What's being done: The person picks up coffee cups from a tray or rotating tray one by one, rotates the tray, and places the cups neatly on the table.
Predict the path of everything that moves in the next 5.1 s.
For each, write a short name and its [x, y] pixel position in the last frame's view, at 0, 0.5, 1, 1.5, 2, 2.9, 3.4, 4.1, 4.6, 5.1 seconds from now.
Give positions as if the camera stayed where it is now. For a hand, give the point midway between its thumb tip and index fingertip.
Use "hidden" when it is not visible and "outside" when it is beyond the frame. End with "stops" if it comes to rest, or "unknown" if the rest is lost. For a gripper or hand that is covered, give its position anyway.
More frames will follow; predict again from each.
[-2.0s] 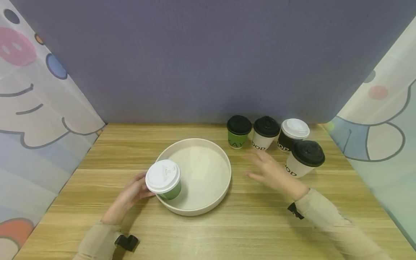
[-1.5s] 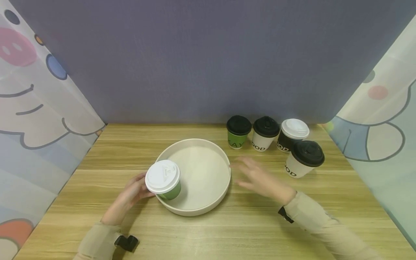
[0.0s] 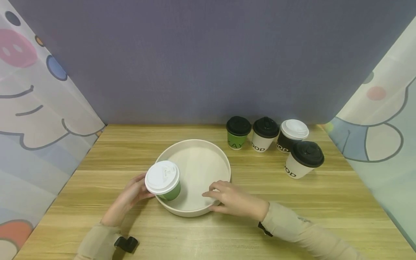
green coffee cup with white lid: [164, 182] [164, 182] [164, 182] [164, 182] [164, 182] [170, 187] [175, 189] [182, 190] [185, 190] [191, 190]
right hand: [205, 207] [204, 213] [204, 215] [204, 214] [205, 213] [217, 205] [223, 197] [228, 189] [228, 184] [229, 176]

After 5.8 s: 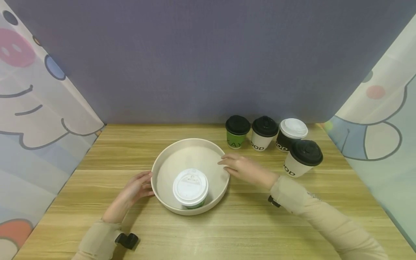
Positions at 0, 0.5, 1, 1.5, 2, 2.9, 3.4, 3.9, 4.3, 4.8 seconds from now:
green coffee cup with white lid: [190, 188] [190, 188] [190, 188] [190, 188] [190, 188] [190, 189] [189, 189] [188, 187] [195, 178] [209, 164]
right hand: [221, 169] [210, 171] [199, 175] [187, 186] [181, 198] [177, 202] [177, 201] [177, 197] [185, 187] [200, 169]

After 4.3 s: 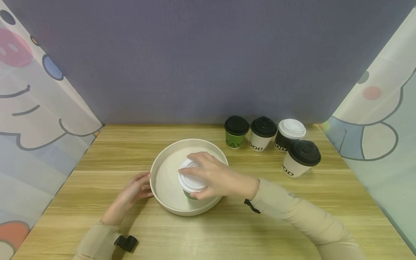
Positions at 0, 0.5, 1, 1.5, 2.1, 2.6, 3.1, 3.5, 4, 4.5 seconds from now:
green coffee cup with white lid: [194, 178] [208, 164] [226, 151] [238, 148] [248, 150] [253, 151] [258, 153] [261, 154] [264, 155] [265, 156]
right hand: [184, 187] [199, 169] [219, 153] [232, 147] [244, 147] [249, 148] [254, 149] [258, 149] [261, 150] [262, 151]

